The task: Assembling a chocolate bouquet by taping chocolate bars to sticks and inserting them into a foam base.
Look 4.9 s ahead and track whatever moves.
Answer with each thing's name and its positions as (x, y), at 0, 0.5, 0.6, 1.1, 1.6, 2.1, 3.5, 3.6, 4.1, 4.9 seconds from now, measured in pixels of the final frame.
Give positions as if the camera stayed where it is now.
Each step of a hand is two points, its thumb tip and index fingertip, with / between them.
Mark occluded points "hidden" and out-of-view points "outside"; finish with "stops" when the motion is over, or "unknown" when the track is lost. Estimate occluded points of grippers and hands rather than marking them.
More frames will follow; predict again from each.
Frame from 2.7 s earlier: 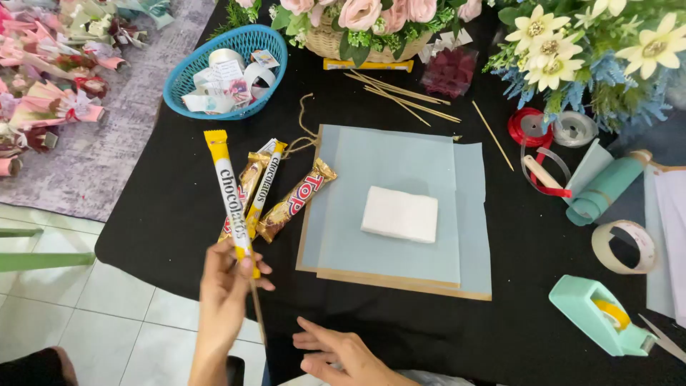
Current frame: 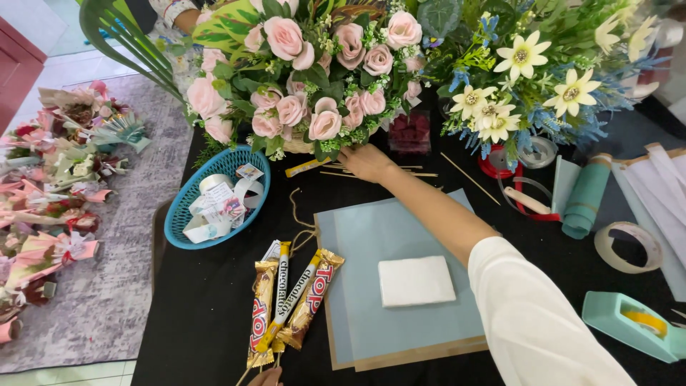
yellow and white Chocolatos bar: (322, 162) (352, 219) (369, 270) (356, 370) (297, 340) (285, 330) (468, 284) (508, 328) outside (372, 318)
wooden skewer: hidden hidden hidden hidden hidden (377, 181) (541, 321) (608, 268) outside (425, 307)
right hand: (349, 160)/(341, 155) (376, 196)/(370, 199) (389, 251)/(388, 243) outside/(402, 359) (392, 190)/(392, 180) (427, 199)/(420, 194) (558, 366)/(551, 358) (588, 338)/(580, 333) (505, 380)/outside (472, 365)/(463, 357)

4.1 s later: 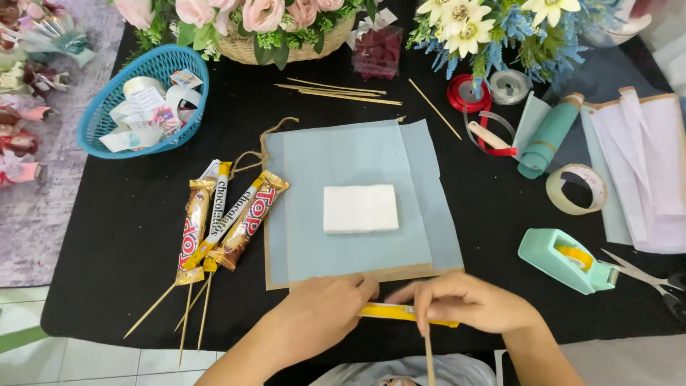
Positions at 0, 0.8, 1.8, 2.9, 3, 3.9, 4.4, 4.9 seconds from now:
yellow and white Chocolatos bar: (397, 313) (294, 234) (288, 253) (292, 222) (285, 225) (282, 229) (276, 224) (252, 225)
wooden skewer: (429, 354) (361, 233) (367, 314) (365, 294) (366, 296) (364, 299) (361, 304) (334, 284)
left hand: (351, 309)/(362, 302) (312, 257)/(321, 229) (331, 286)/(320, 252) (314, 264)/(332, 219) (319, 272)/(332, 222) (313, 267)/(334, 234) (309, 264)/(328, 255) (285, 253)/(298, 243)
right hand: (424, 302)/(425, 322) (399, 290)/(391, 283) (403, 327)/(402, 317) (407, 319)/(406, 308) (406, 319)/(406, 309) (410, 323)/(410, 310) (402, 334)/(401, 315) (375, 317)/(363, 299)

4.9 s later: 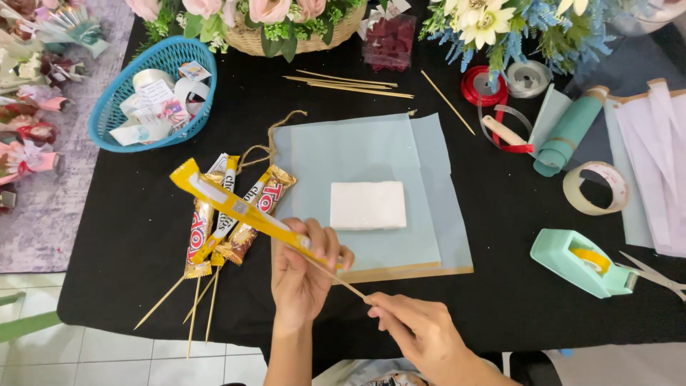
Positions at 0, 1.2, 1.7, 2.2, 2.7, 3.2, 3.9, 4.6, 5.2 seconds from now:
yellow and white Chocolatos bar: (257, 220) (248, 218) (247, 220) (257, 217) (252, 216) (277, 188) (215, 224) (196, 246) (229, 229)
wooden skewer: (340, 280) (414, 64) (443, 79) stops
wooden skewer: hidden hidden hidden (348, 80) (404, 161) (428, 243) (445, 100) (411, 154) (407, 75)
left hand: (291, 249)/(303, 239) (269, 236)/(274, 220) (265, 237)/(270, 215) (275, 235)/(280, 214) (276, 239)/(288, 220) (314, 240)/(351, 210) (239, 247)/(248, 226) (221, 266)/(231, 248) (253, 246)/(261, 233)
right hand: (381, 314)/(369, 296) (453, 84)/(444, 86) (387, 95)/(389, 99) (373, 97)/(367, 99) (447, 185)/(419, 181) (469, 249)/(436, 248) (465, 121)/(460, 110) (394, 95)/(377, 89) (421, 84)/(420, 80)

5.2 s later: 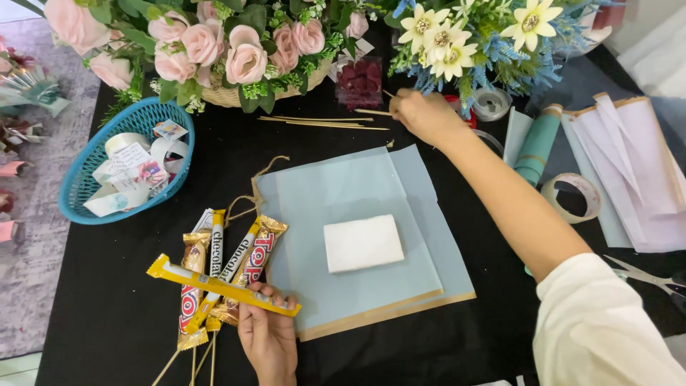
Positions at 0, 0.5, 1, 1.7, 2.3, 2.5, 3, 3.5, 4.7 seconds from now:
yellow and white Chocolatos bar: (225, 288) (233, 284) (252, 273) (311, 248) (334, 241) (323, 233) (314, 238) (315, 245) outside
wooden skewer: (384, 114) (411, 121) stops
wooden skewer: hidden (335, 140) (363, 182) (408, 312) (403, 300) (390, 275) (383, 304) (389, 307) (401, 360)
left hand: (253, 303)/(260, 287) (256, 300)/(264, 280) (272, 297)/(279, 268) (387, 290)/(380, 278) (372, 274)/(369, 257) (346, 268)/(346, 254) (347, 280)/(336, 236) (355, 292)/(346, 247) (328, 382)/outside
right hand: (396, 118)/(395, 114) (398, 137)/(382, 134) (411, 248)/(391, 236) (452, 352)/(429, 329) (435, 327)/(407, 313) (428, 323)/(405, 314) (413, 337)/(394, 317) (419, 338)/(398, 313) (419, 353)/(412, 345)

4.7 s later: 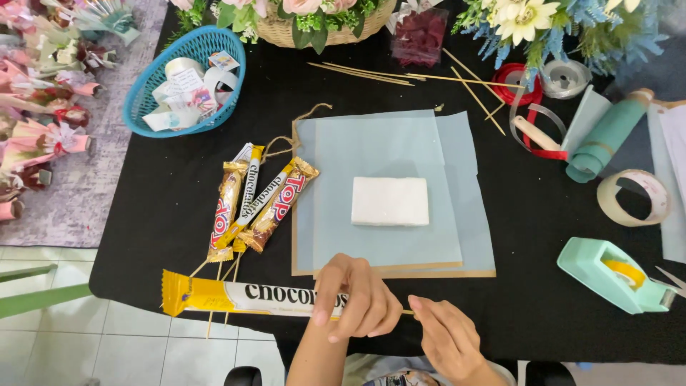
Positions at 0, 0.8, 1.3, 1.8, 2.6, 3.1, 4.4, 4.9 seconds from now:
yellow and white Chocolatos bar: (273, 297) (359, 176) (303, 236) (288, 291) (346, 183) (356, 172) (343, 238) (341, 239)
wooden skewer: (404, 312) (397, 260) (379, 285) (385, 276) (396, 261) (402, 264) (389, 329) (403, 354)
left hand: (331, 305)/(322, 320) (384, 241)/(395, 193) (362, 292)/(382, 255) (358, 309)/(365, 327) (383, 249)/(396, 207) (393, 236)/(399, 199) (376, 306)/(374, 271) (369, 308)/(377, 278)
right hand: (424, 311)/(418, 300) (425, 306)/(419, 282) (435, 313)/(428, 301) (438, 318)/(429, 309) (425, 305)/(424, 281) (422, 301)/(415, 278) (656, 288)/(650, 290) outside

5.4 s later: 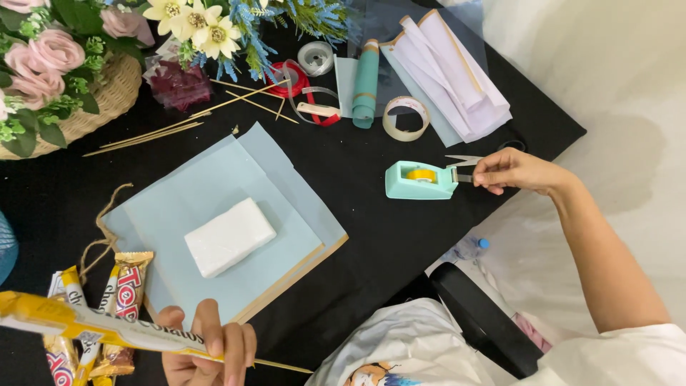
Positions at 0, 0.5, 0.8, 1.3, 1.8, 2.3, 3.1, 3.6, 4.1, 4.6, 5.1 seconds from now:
yellow and white Chocolatos bar: (107, 327) (209, 262) (253, 238) (277, 230) (304, 230) (314, 234) (320, 266) (328, 255) (359, 254) (341, 236) (352, 236)
wooden skewer: (255, 361) (285, 377) outside (301, 345) (305, 347) (303, 348) (310, 348) (303, 340) hidden hidden hidden
piece of clear tape: (465, 178) (461, 177) (461, 178) (396, 263) (302, 284) (302, 290) hidden hidden (301, 274) (313, 292) (329, 289)
left hand: (205, 355)/(177, 314) (266, 343)/(251, 263) (285, 318)/(287, 242) (284, 295)/(270, 241) (294, 305)/(283, 250) (299, 309)/(288, 253) (305, 327)/(300, 260) (306, 319)/(290, 250) (307, 303)/(258, 282) (305, 300)/(271, 260) (313, 297)/(282, 258)
right hand: (477, 182)/(479, 189) (460, 186)/(463, 191) (460, 185)/(461, 187) (405, 233)/(390, 243) (307, 277)/(304, 279) (308, 292)/(311, 275) (308, 317)/(293, 285) (311, 304)/(293, 238) (349, 273)/(314, 270) (340, 277)/(296, 281) (353, 277)/(324, 293)

